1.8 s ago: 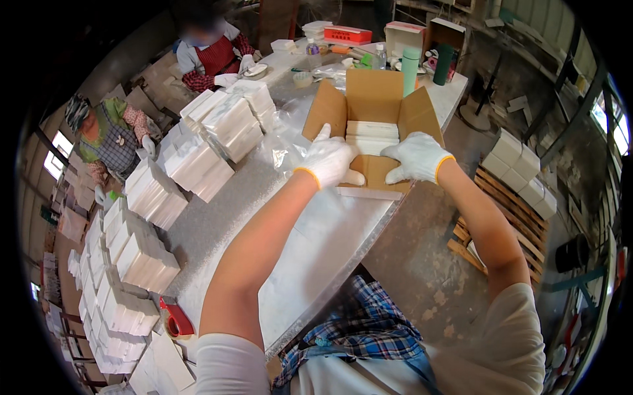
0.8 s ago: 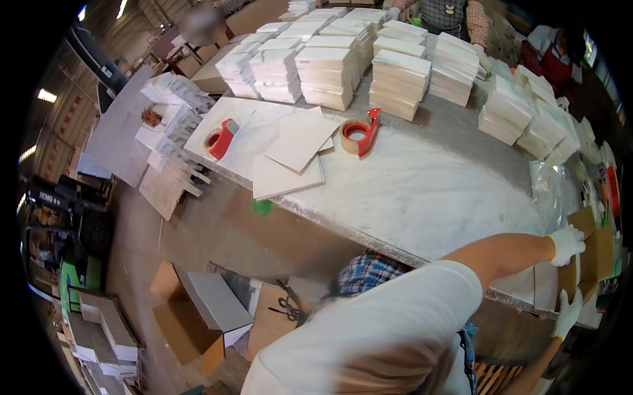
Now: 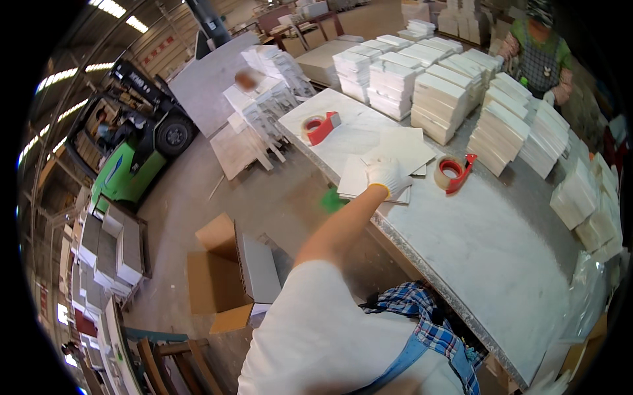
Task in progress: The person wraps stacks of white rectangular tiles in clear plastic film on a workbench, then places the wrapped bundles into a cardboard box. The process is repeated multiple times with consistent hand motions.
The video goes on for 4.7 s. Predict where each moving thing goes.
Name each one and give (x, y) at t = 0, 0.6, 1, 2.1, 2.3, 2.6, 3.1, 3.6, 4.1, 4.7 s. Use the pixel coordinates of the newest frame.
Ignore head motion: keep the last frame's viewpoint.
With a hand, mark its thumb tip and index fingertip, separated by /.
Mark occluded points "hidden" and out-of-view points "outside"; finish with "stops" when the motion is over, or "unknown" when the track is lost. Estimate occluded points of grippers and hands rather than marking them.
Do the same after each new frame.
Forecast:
white cardboard liner sheet: (402, 150) (424, 100) (544, 307) hidden hidden hidden hidden (576, 364) stops
left hand: (408, 179)/(392, 162) (416, 122)/(411, 123) (509, 325)/(511, 316) (497, 321)/(499, 314) (503, 326)/(505, 318) (497, 325)/(499, 318) (497, 328)/(498, 321) (506, 308)/(511, 303) (499, 307)/(503, 301) (497, 310)/(502, 303)
right hand: (556, 363)/(570, 367) (504, 330)/(517, 319) (513, 325)/(525, 310) unknown

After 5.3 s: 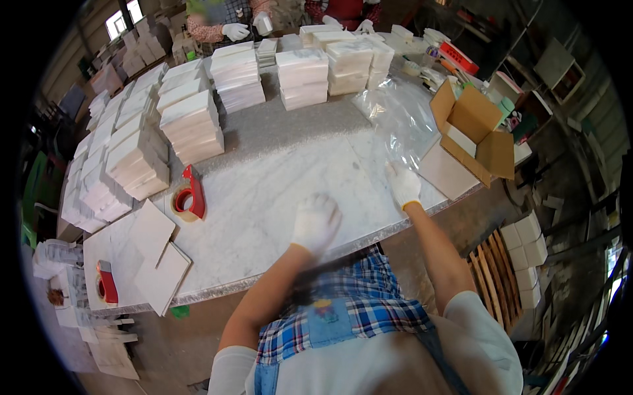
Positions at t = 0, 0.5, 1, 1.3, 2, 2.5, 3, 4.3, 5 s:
clear plastic film sheet: (407, 136) (375, 170) (345, 190) (336, 184) (323, 186) (291, 209) (270, 208) (297, 196) (282, 198)
left hand: (339, 214)/(335, 207) (343, 203)/(343, 200) (263, 172)/(261, 175) (240, 156)/(221, 155) (230, 180)/(235, 175) (130, 152)/(132, 153) (386, 247)/(375, 244) (200, 174)/(201, 175) (325, 201)/(313, 166)
right hand: (385, 169)/(390, 167) (342, 209)/(344, 204) (393, 184)/(388, 185) (406, 182)/(401, 180) (418, 192)/(414, 193) (484, 233)/(480, 231) (371, 240)/(369, 206) (480, 220)/(479, 210) (453, 214)/(450, 205)

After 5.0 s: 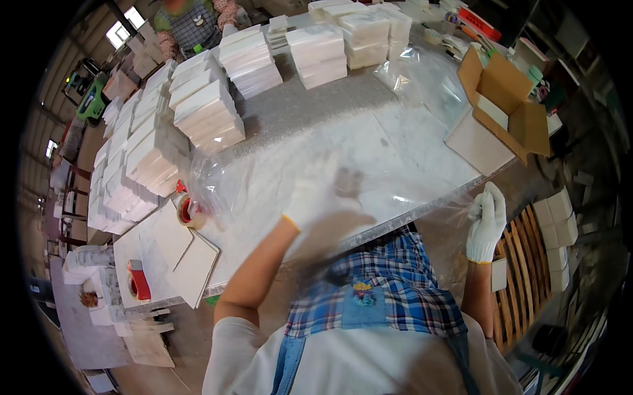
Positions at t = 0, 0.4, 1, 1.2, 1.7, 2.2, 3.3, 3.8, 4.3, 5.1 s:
clear plastic film sheet: (307, 183) (316, 171) (289, 194) (280, 207) (268, 211) (262, 207) (271, 200) (272, 205) (273, 206) (276, 209)
left hand: (352, 183)/(336, 147) (354, 147)/(352, 142) (334, 181)/(336, 174) (326, 193)/(329, 188) (310, 213)/(309, 210) (319, 219)/(320, 211) (341, 177)/(343, 172) (345, 181)/(346, 168) (351, 182)/(349, 168) (364, 191)/(350, 159)
right hand: (488, 193)/(484, 183) (498, 206)/(495, 194) (424, 265)/(422, 255) (409, 276)/(405, 267) (407, 253)/(408, 247) (323, 178)/(332, 154) (351, 146)/(348, 148) (349, 212)/(362, 201) (368, 192)/(365, 195) (380, 253)/(384, 256)

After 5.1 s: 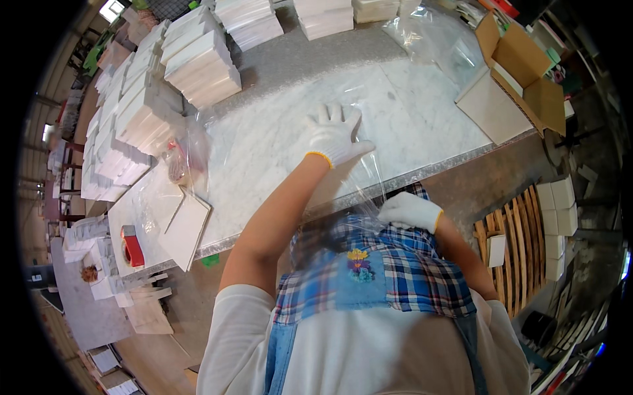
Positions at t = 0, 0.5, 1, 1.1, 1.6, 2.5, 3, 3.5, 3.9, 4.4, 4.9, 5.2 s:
clear plastic film sheet: (272, 163) (271, 154) (270, 153) (268, 153) (270, 146) (276, 154) (281, 156) (281, 157) (284, 153) (283, 157) (273, 158) (267, 162)
left hand: (368, 146)/(354, 112) (370, 147)/(355, 112) (380, 144)/(366, 121) (373, 142)/(362, 121) (377, 149)/(370, 132) (357, 227)/(346, 233) (351, 216)/(354, 223) (354, 202)/(362, 209) (356, 206)/(360, 211) (352, 224)/(341, 228) (355, 172)/(354, 166) (362, 169)/(361, 165)
right hand: (382, 214)/(386, 218) (340, 231)/(332, 220) (356, 87)/(362, 96) (351, 86)/(355, 91) (355, 70)/(355, 60) (373, 158)/(374, 141) (387, 200)/(384, 191) (375, 217)/(373, 210) (381, 201)/(374, 200) (391, 203)/(388, 206) (392, 207)/(393, 204) (387, 164)/(391, 155)

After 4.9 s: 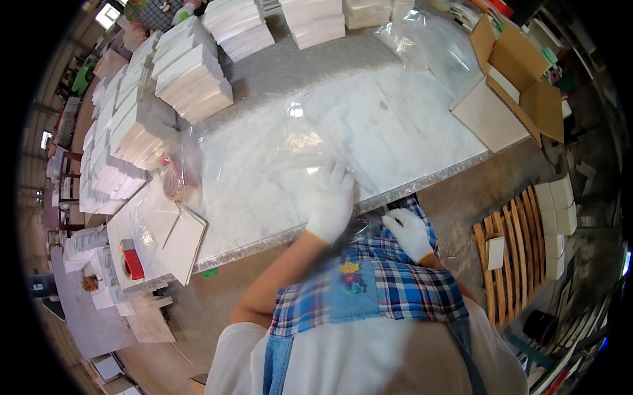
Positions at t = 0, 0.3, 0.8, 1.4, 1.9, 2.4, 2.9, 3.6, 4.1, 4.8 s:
clear plastic film sheet: (267, 173) (261, 177) (257, 181) (254, 179) (263, 173) (269, 166) (271, 166) (272, 166) (269, 169) (266, 174)
small stack of white tiles: (313, 3) (313, 3) (313, 3) (313, 3) (313, 3) (313, 3) (313, 3) outside outside (325, 120)
left hand: (349, 186)/(348, 179) (356, 182)/(355, 178) (363, 184)/(359, 175) (360, 180)/(356, 171) (366, 172)/(363, 162) (372, 148)/(359, 130) (374, 149)/(361, 125) (376, 151)/(363, 125) (376, 149)/(360, 123) (377, 152)/(365, 152)
right hand: (387, 219)/(388, 215) (381, 178)/(385, 167) (305, 140)/(321, 148) (314, 105)/(312, 104) (345, 96)/(349, 94) (356, 75)/(359, 68) (350, 69)/(352, 57) (318, 6)/outside (313, 18)/outside (335, 142)/(319, 106)

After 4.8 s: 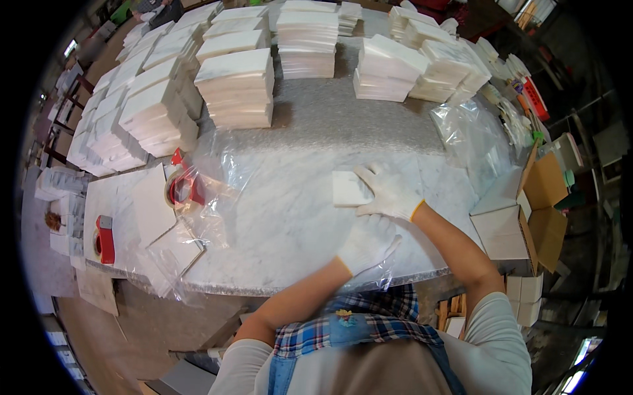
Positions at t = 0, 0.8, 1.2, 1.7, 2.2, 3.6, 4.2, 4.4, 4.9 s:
small stack of white tiles: (395, 54) (395, 54) (395, 54) (395, 54) (395, 54) (348, 159) (351, 207) (354, 208) (385, 222)
left hand: (398, 238)/(386, 234) (395, 232)/(384, 231) (394, 232)/(386, 231) (394, 230)/(391, 219) (391, 221)/(392, 202) (392, 226)/(392, 206) (353, 221)/(343, 220) (343, 207)/(330, 203) (338, 207)/(328, 199)
right hand: (361, 212)/(357, 170) (375, 151)/(379, 143) (381, 147)/(379, 146) (390, 199)/(389, 197) (411, 190)/(411, 184) (378, 176)/(378, 130) (371, 210)/(366, 166) (369, 211)/(363, 168) (388, 198)/(408, 175)

